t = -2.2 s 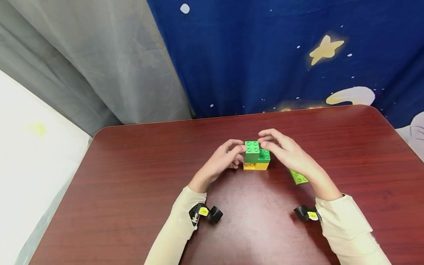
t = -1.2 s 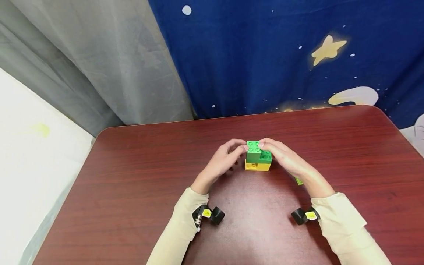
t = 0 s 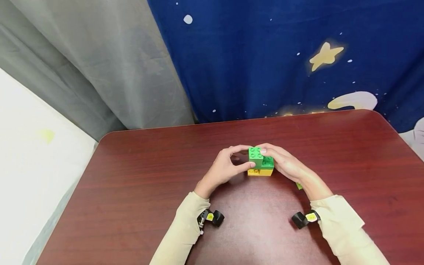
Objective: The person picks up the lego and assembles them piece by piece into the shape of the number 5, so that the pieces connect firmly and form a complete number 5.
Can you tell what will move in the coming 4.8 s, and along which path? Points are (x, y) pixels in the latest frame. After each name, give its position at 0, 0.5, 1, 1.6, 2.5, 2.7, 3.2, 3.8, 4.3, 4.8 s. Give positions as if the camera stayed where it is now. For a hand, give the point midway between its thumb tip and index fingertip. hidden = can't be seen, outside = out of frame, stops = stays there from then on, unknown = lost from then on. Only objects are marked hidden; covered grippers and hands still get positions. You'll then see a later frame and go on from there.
lime green flat lego plate: (299, 186) (299, 186) (299, 186) (299, 186) (299, 186) (299, 186) (299, 186) (292, 177) (291, 173) (292, 169)
right hand: (253, 152) (255, 152) (254, 152) (263, 144) (281, 148) (284, 153) (294, 167) (295, 177) (297, 178) (297, 172)

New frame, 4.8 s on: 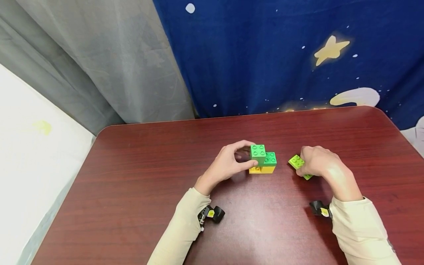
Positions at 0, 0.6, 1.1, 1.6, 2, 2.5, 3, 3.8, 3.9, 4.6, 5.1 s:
lime green flat lego plate: (299, 166) (294, 152) (289, 145) (286, 145) (285, 144) (284, 144) (278, 148) (273, 148) (272, 148) (269, 151) (270, 152)
right hand: (299, 169) (291, 155) (285, 147) (282, 145) (282, 145) (282, 146) (276, 149) (271, 150) (270, 150) (267, 153) (267, 153)

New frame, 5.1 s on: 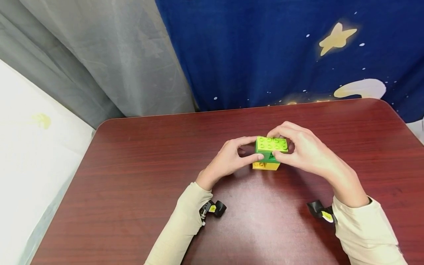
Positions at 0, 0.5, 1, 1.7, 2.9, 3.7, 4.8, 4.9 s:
left hand: (259, 148) (255, 144) (255, 143) (254, 142) (254, 138) (250, 136) (253, 140) (254, 138)

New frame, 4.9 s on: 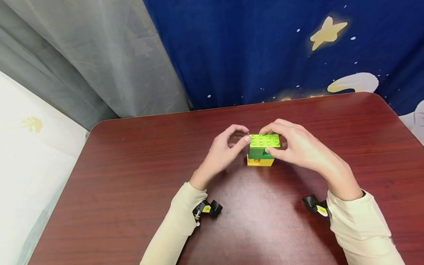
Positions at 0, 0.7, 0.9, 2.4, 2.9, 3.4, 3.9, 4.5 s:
lime green flat lego plate: (265, 141) (264, 141) (264, 141) (261, 132) (259, 129) (258, 128) (255, 127) (253, 127)
left hand: (247, 135) (254, 145) (252, 147) (245, 142) (244, 142) (244, 140) (242, 140) (240, 139)
right hand: (260, 144) (271, 147) (273, 153) (267, 155) (266, 156) (267, 156) (267, 161) (264, 162)

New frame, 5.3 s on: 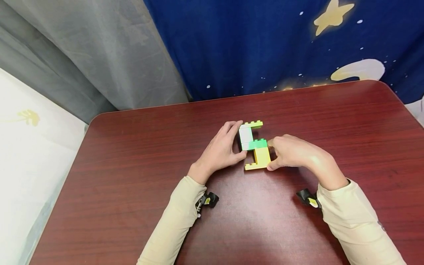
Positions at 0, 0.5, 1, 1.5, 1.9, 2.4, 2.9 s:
right hand: (267, 163) (266, 166) (266, 166) (266, 166) (266, 165) (266, 166) (280, 144)

